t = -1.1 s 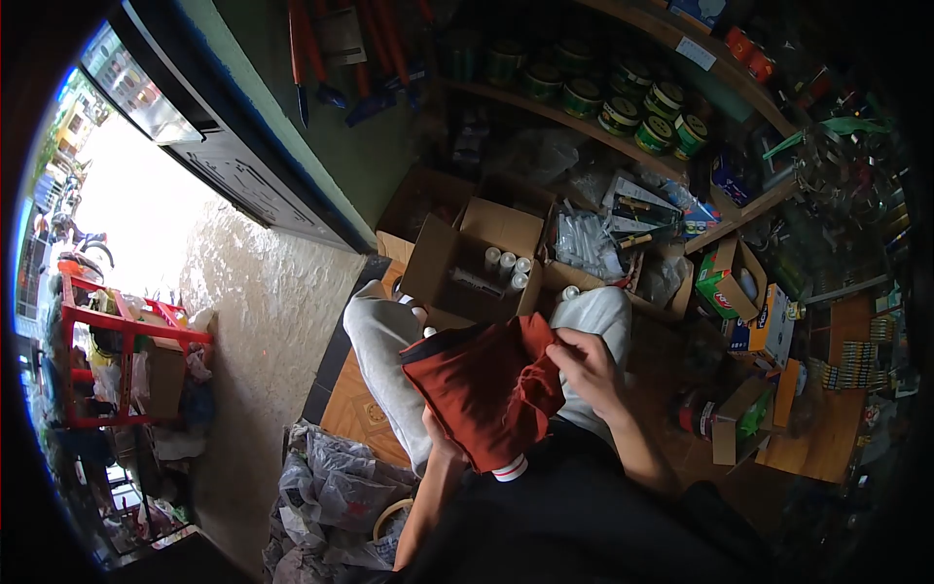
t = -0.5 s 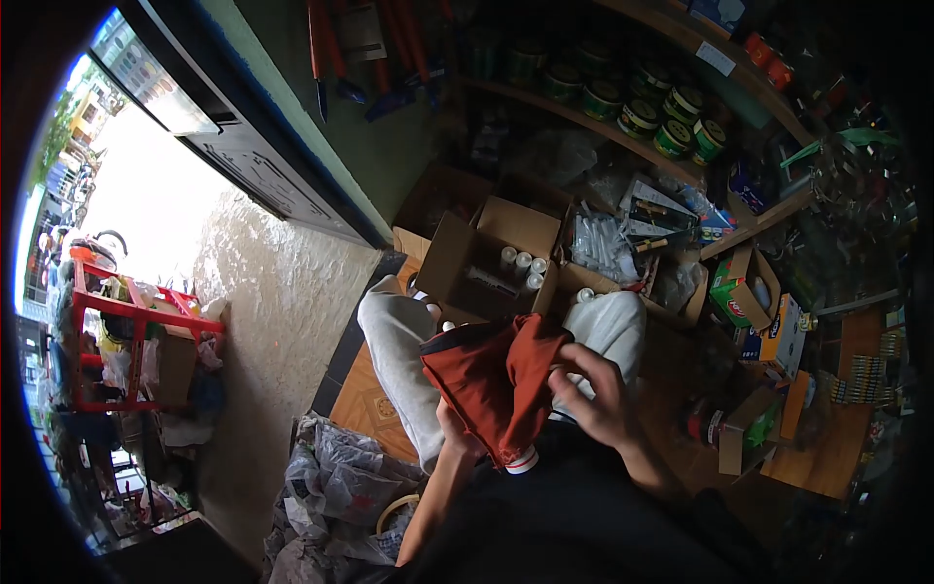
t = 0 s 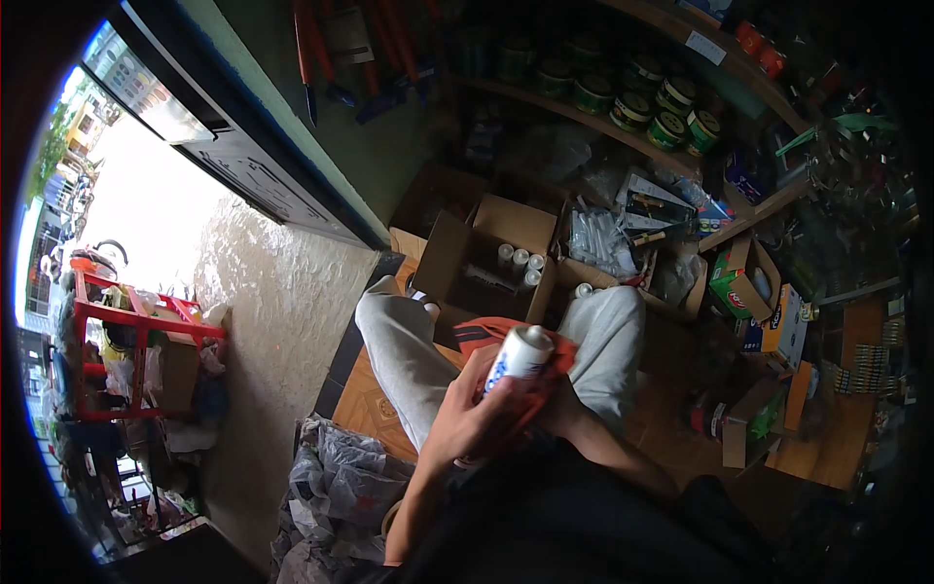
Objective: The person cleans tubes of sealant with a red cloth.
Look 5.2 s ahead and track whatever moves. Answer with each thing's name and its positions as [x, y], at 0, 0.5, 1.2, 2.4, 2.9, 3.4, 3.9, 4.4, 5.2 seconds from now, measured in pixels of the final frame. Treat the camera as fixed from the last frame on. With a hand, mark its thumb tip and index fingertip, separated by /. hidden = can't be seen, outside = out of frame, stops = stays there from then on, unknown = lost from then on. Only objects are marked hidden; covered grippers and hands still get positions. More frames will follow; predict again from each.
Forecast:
red cloth: [504, 353] [517, 330] [472, 383] [472, 419] [469, 404] [442, 383] [489, 412] [479, 399] [458, 396]
white Apollo sealant tube: [511, 372] [547, 388] [448, 337] [409, 352] [415, 363] [457, 367] [444, 350] [454, 353] [399, 349]
left hand: [494, 376]/[501, 351] [568, 404]/[542, 355] [437, 348]/[465, 320] [355, 339]/[387, 299] [359, 350]/[402, 309] [418, 372]/[449, 315] [390, 336]/[436, 308] [402, 326]/[437, 295] [328, 330]/[373, 293]
right hand: [535, 356]/[499, 347] [549, 352]/[517, 334] [480, 400]/[473, 350] [479, 422]/[479, 378] [480, 426]/[463, 374] [448, 394]/[438, 316] [484, 422]/[495, 367] [476, 396]/[489, 349] [479, 427]/[456, 372]

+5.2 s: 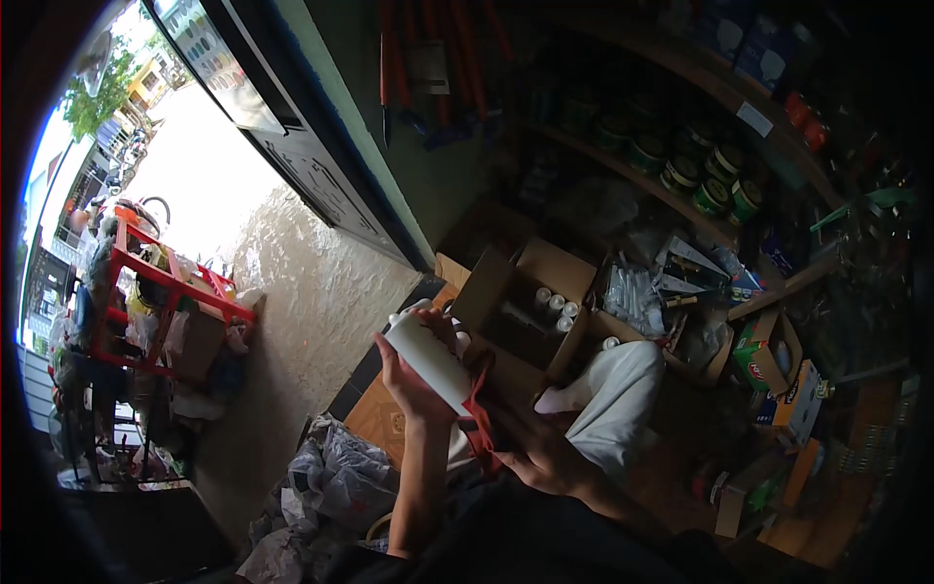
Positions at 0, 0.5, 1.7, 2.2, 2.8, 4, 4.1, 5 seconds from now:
red cloth: [480, 419] [473, 413] [492, 437] [474, 412] [488, 429] [489, 421] [494, 446] [473, 421]
white Apollo sealant tube: [435, 368] hidden [447, 379] [460, 377] [480, 373] [480, 371] [463, 375] [478, 360]
left hand: [373, 338]/[421, 313] [440, 367]/[480, 336] [409, 347]/[443, 329] [441, 403]/[467, 356] [444, 369]/[452, 333] [450, 368]/[484, 339] [414, 348]/[458, 324] [453, 362]/[491, 340]
right hand: [493, 450]/[483, 397] [474, 419]/[462, 363] [500, 434]/[500, 415] [480, 396]/[481, 367] [489, 402]/[491, 368] [501, 395]/[504, 376] [494, 425]/[489, 402] [480, 446]/[465, 404]

